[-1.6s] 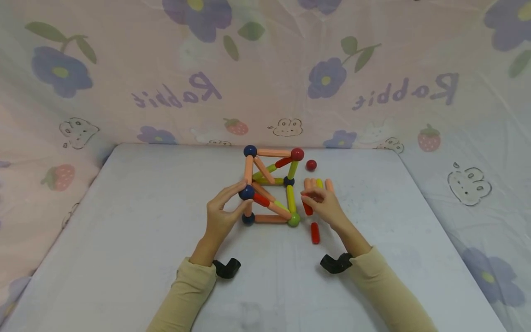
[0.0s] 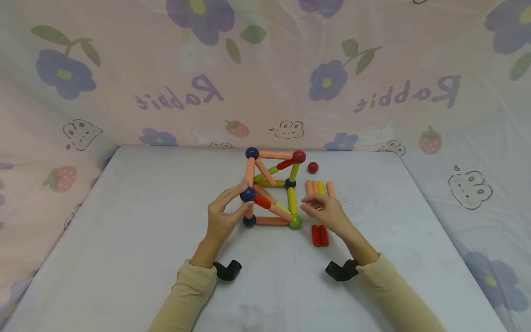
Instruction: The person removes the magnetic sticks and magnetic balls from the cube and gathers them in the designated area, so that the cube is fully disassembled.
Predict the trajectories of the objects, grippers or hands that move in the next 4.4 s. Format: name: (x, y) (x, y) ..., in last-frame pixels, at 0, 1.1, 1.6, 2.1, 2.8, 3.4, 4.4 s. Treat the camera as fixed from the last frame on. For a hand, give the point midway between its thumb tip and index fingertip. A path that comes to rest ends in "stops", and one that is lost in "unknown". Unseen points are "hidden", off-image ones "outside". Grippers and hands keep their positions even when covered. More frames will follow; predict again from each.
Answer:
long pink magnetic stick: (265, 172) (264, 171) (264, 171) (266, 173) (296, 189) (333, 194) (336, 195)
right hand: (305, 206) (258, 162) (258, 164) (260, 170) (292, 185) (333, 185) (337, 186)

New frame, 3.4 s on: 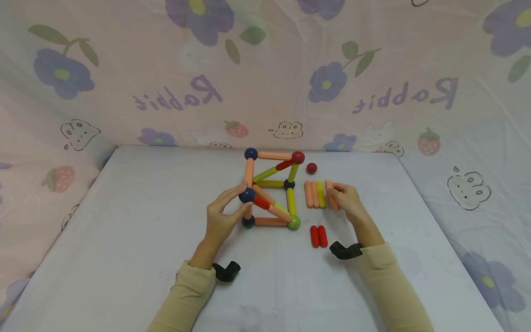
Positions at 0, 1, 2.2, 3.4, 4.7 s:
magnetic stick-and-ball cube frame: (270, 188) (270, 188) (270, 189) (266, 188) (260, 192)
dark blue magnetic ball: (246, 195) (247, 194) (247, 195) (252, 201) (289, 192)
long pink magnetic stick: (249, 172) (249, 172) (249, 172) (247, 179) (263, 190)
long pink magnetic stick: (248, 210) (248, 210) (248, 210) (251, 217) (286, 207)
left hand: (250, 197) (250, 197) (240, 169) (243, 157) (244, 192)
right hand: (332, 186) (336, 187) (290, 202) (251, 202) (286, 192)

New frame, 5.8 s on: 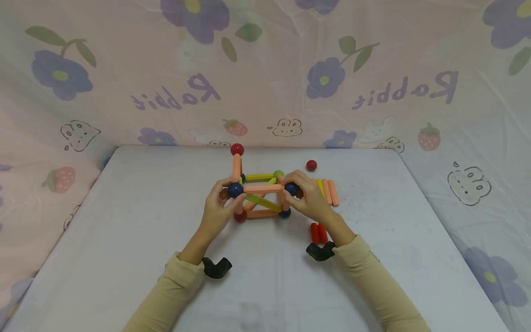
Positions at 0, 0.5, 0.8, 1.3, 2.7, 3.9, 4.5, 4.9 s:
dark blue magnetic ball: (291, 188) (294, 188) (294, 189) (310, 178) (323, 166) stops
right hand: (285, 189) (289, 187) (290, 186) (302, 176) (326, 165) (328, 165) (262, 190) (248, 194)

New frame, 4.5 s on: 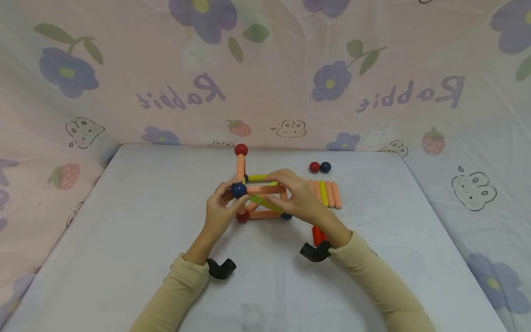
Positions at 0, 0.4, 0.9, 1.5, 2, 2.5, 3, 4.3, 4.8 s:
long pink magnetic stick: (266, 190) (265, 190) (264, 189) (297, 191) (343, 192) (347, 194) (344, 194) stops
right hand: (266, 191) (252, 195) (251, 194) (291, 189) (340, 178) (347, 181) (344, 183) (299, 207) (286, 211)

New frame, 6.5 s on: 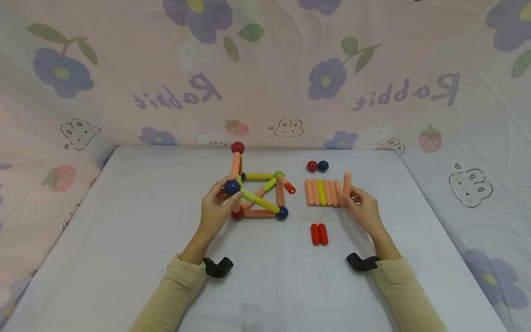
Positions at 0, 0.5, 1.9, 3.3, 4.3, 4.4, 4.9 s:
short red magnetic stick: (290, 187) (290, 187) (290, 187) (312, 201) (330, 233) stops
right hand: (348, 191) (350, 193) (315, 192) (311, 205) (333, 232) (332, 232) (322, 210)

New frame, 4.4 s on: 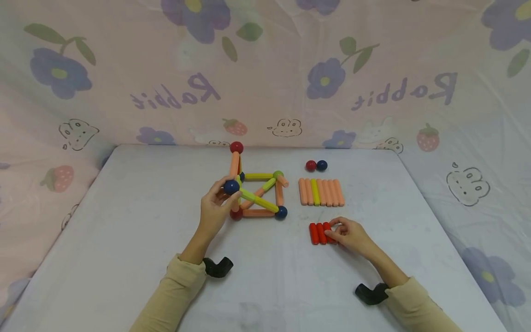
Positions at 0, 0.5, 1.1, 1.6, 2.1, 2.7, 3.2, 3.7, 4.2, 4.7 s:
long pink magnetic stick: (282, 181) (282, 181) (283, 181) (284, 178) (290, 171) (315, 171) (340, 178) (346, 190) stops
right hand: (331, 231) (321, 209) (285, 182) (282, 178) (284, 175) (313, 173) (341, 180) (349, 188) stops

